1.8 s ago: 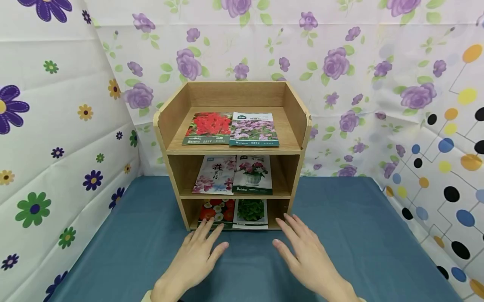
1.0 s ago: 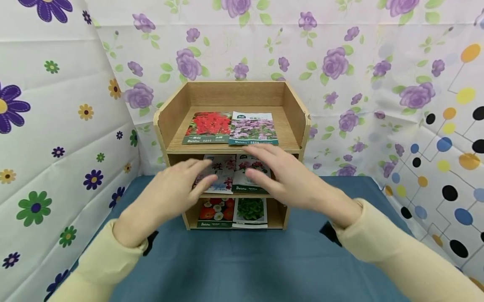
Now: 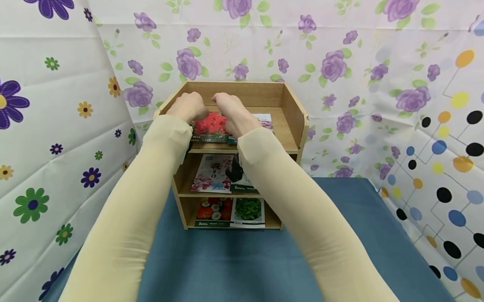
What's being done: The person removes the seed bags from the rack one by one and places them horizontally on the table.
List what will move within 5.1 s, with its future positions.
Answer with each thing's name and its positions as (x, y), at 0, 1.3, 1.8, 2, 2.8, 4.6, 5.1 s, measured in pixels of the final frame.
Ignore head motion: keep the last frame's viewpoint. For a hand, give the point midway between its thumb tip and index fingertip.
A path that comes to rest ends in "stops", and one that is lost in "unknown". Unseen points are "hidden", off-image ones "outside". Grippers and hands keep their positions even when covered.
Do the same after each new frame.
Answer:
red salvia seed bag: (209, 127) (211, 122) (209, 105) (205, 104) (164, 167) (124, 254) (124, 254)
right hand: (215, 100) (232, 108) (228, 106) (226, 103) (188, 169) (140, 259) (141, 259)

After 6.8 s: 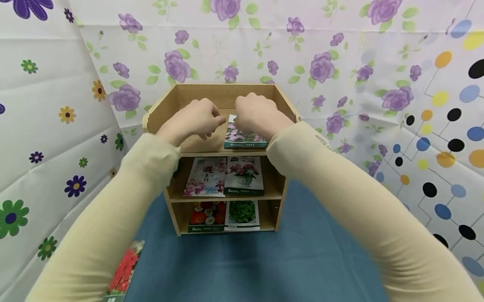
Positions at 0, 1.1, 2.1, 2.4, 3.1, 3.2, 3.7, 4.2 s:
purple cosmos seed bag: (246, 134) (242, 131) (242, 120) (238, 117) (217, 143) (214, 150) (192, 195) (169, 232)
right hand: (238, 121) (255, 119) (252, 115) (247, 110) (234, 137) (231, 144) (210, 188) (187, 221)

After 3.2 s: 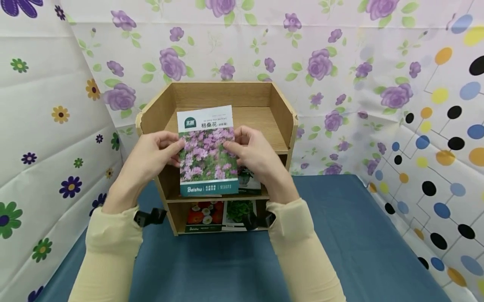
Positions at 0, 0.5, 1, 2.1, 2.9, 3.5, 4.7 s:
purple cosmos seed bag: (207, 151) (185, 197) (164, 234) (152, 264) (155, 264) (158, 273) (158, 273)
left hand: (184, 142) (163, 185) (143, 220) (139, 254) (138, 257) (140, 248) unknown
right hand: (226, 144) (205, 188) (183, 222) (173, 253) (174, 258) (179, 243) (204, 157)

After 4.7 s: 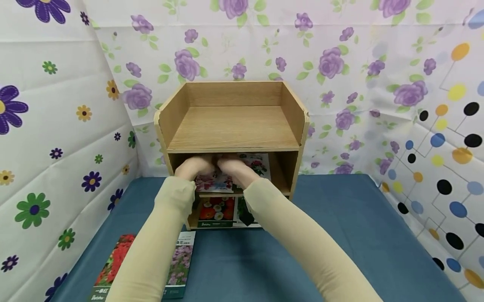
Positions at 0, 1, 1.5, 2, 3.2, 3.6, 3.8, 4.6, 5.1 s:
white calligraphy seed bag with pink blossoms: (214, 179) (217, 172) (218, 168) (221, 171) (218, 248) (214, 255) (212, 256) (215, 261) (214, 262)

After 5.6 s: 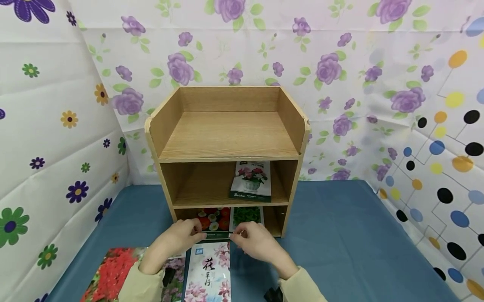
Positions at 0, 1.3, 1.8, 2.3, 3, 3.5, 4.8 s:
seed bag with potted pink lotus picture: (251, 181) (251, 181) (247, 181) (249, 180) (247, 180) (253, 217) (253, 269)
left hand: (203, 234) (238, 178) (238, 172) (236, 176) (227, 180) (229, 220) (229, 274)
right hand: (228, 235) (243, 171) unknown

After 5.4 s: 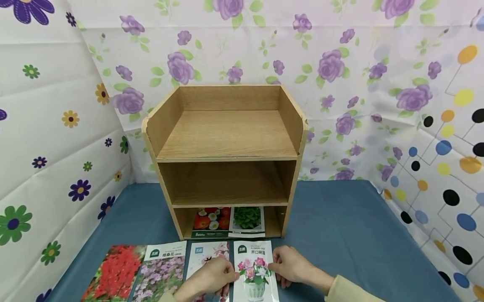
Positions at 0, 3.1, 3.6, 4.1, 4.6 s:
seed bag with potted pink lotus picture: (254, 274) (244, 283) stops
red and white poppy seed bag: (212, 221) (223, 224) (239, 239) (249, 262) (274, 273)
left hand: (233, 278) (204, 205) (218, 219) (233, 234) (253, 251)
right hand: (267, 265) (239, 205) (254, 219) (267, 241) (290, 259)

